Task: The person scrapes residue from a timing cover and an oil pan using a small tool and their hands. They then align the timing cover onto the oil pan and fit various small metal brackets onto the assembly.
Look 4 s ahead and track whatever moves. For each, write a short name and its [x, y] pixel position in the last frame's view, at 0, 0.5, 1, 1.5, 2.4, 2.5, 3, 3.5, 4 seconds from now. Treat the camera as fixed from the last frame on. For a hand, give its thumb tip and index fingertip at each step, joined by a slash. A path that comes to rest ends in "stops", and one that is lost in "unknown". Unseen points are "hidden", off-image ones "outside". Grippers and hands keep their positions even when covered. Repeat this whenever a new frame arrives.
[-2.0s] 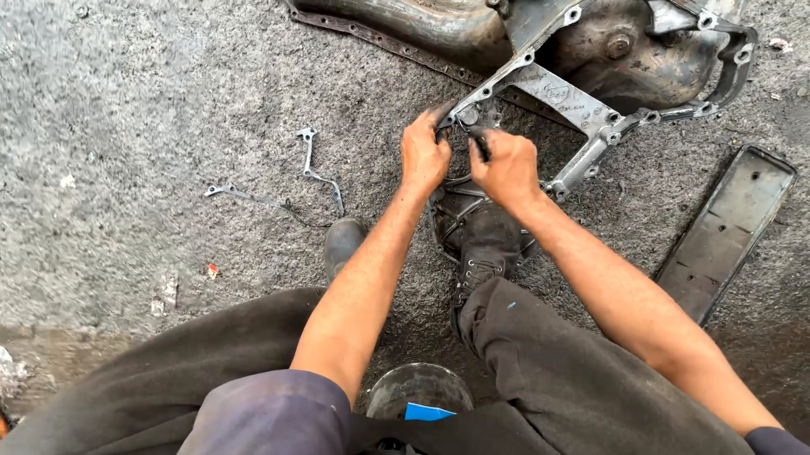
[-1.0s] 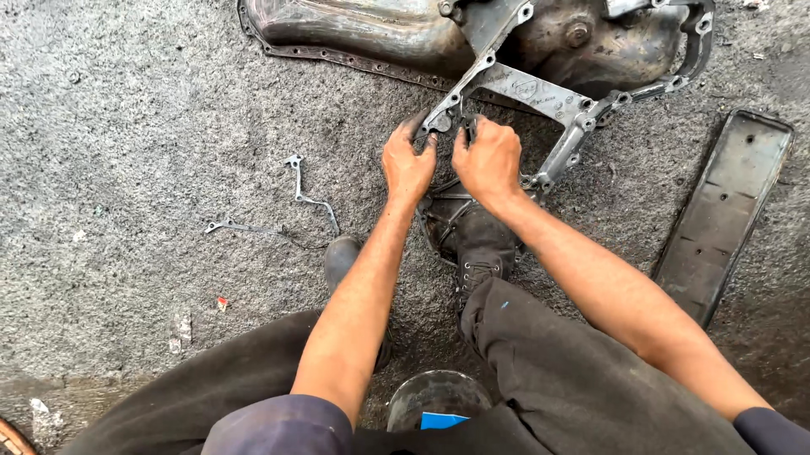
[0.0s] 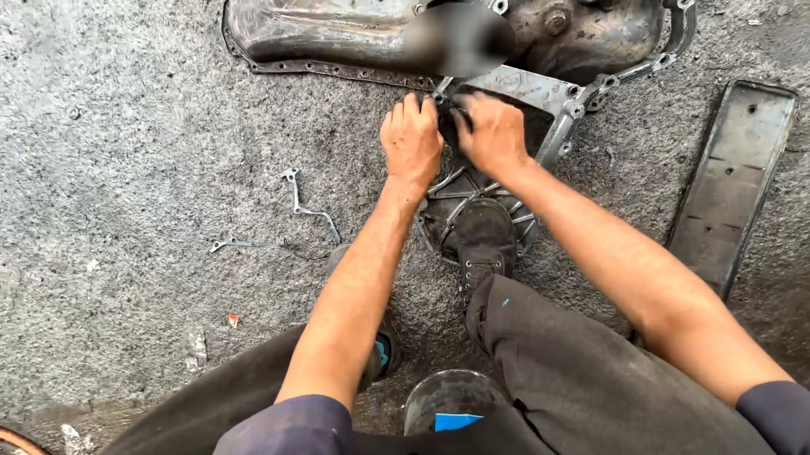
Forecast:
small dark metal scraper blade: [456, 111] [486, 79] [493, 107] [468, 91] [514, 55] [497, 60] [499, 84] [510, 26] [493, 24]
left hand: [423, 113]/[423, 99] [427, 117]/[425, 97] [408, 97]/[402, 93] [436, 99]/[431, 73] [438, 108]/[435, 71] [444, 107]/[438, 71] [446, 80]/[437, 71] [441, 17]/outside [459, 19]/[465, 9]
right hand: [463, 98]/[466, 91] [470, 83]/[476, 77] [488, 107]/[486, 89] [470, 100]/[473, 90] [508, 67]/[507, 58] [503, 68]/[504, 51] [497, 93]/[507, 83] [507, 29]/[520, 5] [519, 35]/[517, 9]

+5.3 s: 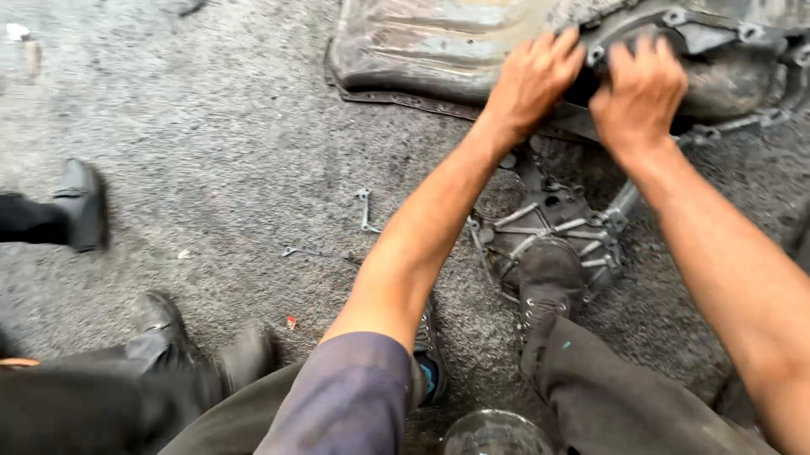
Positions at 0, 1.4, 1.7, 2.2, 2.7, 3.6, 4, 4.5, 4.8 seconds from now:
small dark metal scraper blade: [592, 76] [547, 114] [558, 81] [563, 81] [554, 100] [549, 108] [552, 105] [539, 115] [556, 100]
left hand: [558, 68]/[565, 53] [531, 103]/[536, 93] [528, 87]/[534, 82] [533, 78]/[538, 72] [539, 78]/[544, 75] [536, 87]/[539, 86] [535, 89]/[540, 87] [527, 93]/[532, 91] [534, 80]/[541, 77]
right hand: [613, 82]/[608, 77] [584, 116]/[577, 108] [587, 102]/[580, 90] [592, 91]/[584, 83] [597, 92]/[584, 87] [586, 113]/[581, 100] [587, 115]/[581, 106] [575, 119]/[569, 112] [591, 103]/[584, 96]

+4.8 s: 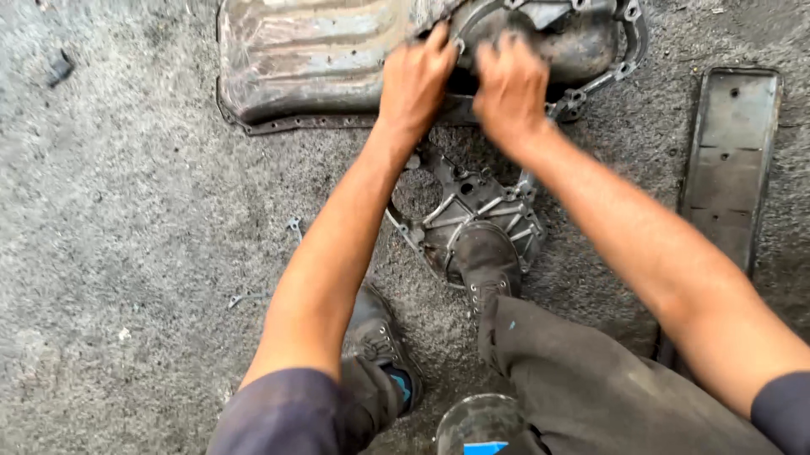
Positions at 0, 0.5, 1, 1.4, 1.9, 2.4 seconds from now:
small dark metal scraper blade: [464, 73] [456, 80] [455, 73] [453, 92] [467, 84] [469, 77]
left hand: [438, 59]/[443, 55] [434, 69]/[438, 66] [433, 66]/[436, 65] [433, 84]/[436, 82] [436, 80]/[442, 74] [436, 65]/[442, 56]
right hand: [498, 68]/[489, 62] [491, 76]/[481, 72] [489, 76]/[479, 68] [491, 89]/[480, 81] [487, 78]/[487, 68] [484, 71]/[480, 55]

